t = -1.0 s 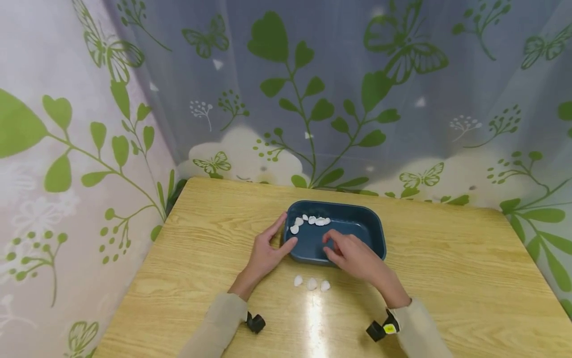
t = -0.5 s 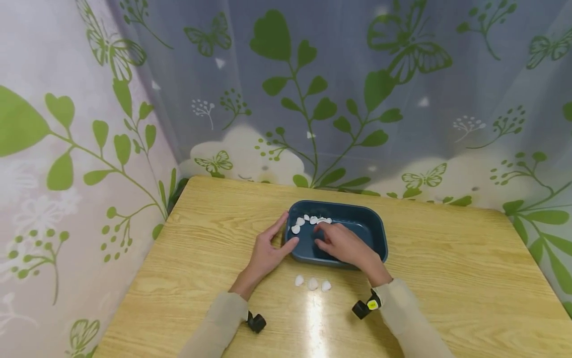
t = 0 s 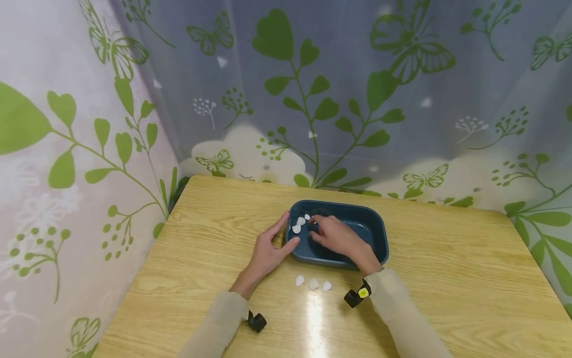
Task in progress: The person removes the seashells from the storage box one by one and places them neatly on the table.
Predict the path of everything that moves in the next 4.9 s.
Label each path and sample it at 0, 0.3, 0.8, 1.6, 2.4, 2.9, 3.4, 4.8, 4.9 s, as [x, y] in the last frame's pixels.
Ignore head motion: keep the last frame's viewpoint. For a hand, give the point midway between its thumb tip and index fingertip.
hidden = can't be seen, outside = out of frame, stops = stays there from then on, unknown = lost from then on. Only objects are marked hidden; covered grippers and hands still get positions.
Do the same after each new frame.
white seashell: [300, 221] [300, 221] [301, 220] hidden [313, 242] [315, 242] stops
right hand: [308, 226] [305, 220] [302, 221] [307, 230] [312, 239] stops

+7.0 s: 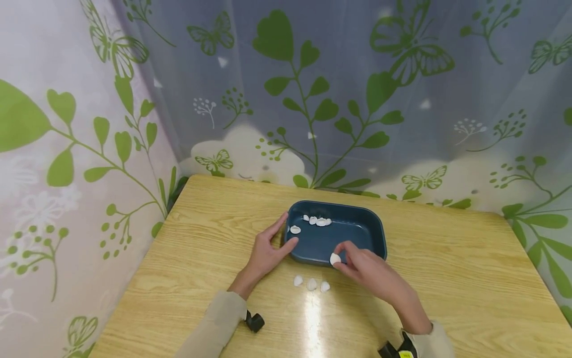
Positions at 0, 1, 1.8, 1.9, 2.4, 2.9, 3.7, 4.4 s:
white seashell: [335, 259] [337, 283] [338, 287] stops
right hand: [331, 256] [335, 279] [335, 282] [335, 283] [335, 282] [337, 269] [330, 241] [308, 225]

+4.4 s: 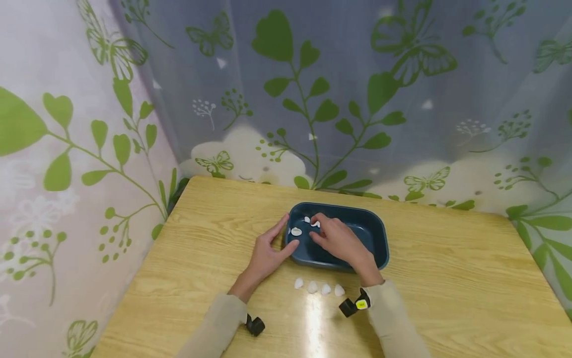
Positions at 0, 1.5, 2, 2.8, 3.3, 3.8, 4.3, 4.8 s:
white seashell: [296, 232] [299, 233] [300, 237] [300, 240] [303, 240] [305, 240] stops
right hand: [309, 227] [299, 232] [299, 236] [302, 236] [300, 237] [304, 238] stops

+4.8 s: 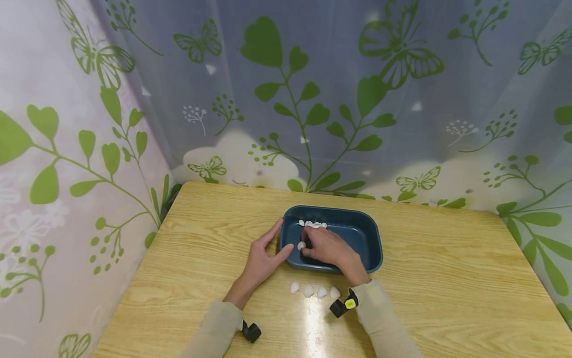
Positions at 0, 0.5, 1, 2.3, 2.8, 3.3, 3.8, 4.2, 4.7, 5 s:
white seashell: [301, 246] [302, 247] [303, 248] [312, 253] [308, 266] [305, 283] [298, 297] [294, 304] stops
right hand: [301, 243] [302, 244] [303, 246] [312, 250] [310, 264] [307, 279] [302, 291] [297, 296] stops

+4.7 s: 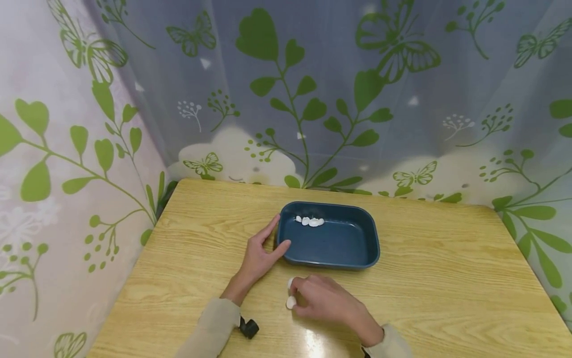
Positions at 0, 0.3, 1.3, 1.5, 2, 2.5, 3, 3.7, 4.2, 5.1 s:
right hand: [293, 295] [293, 296] [293, 297] [293, 297] [298, 275] [313, 233] [313, 225] [312, 227] [312, 229] [313, 232]

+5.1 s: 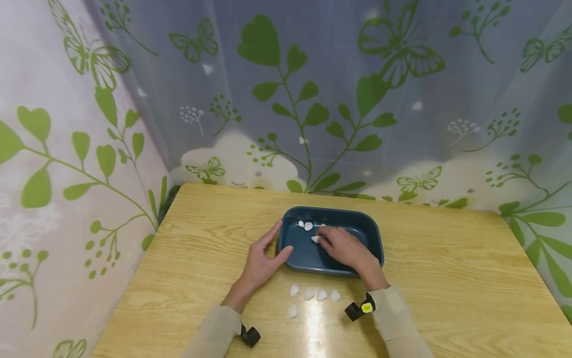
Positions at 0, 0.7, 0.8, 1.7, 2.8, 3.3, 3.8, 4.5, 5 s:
white seashell: [316, 239] [318, 240] [317, 241] [318, 244] [319, 248] [319, 249] [319, 251] [315, 251] [318, 260]
right hand: [315, 238] [317, 238] [317, 238] [317, 242] [319, 246] [319, 247] [319, 247] [315, 246] [318, 257]

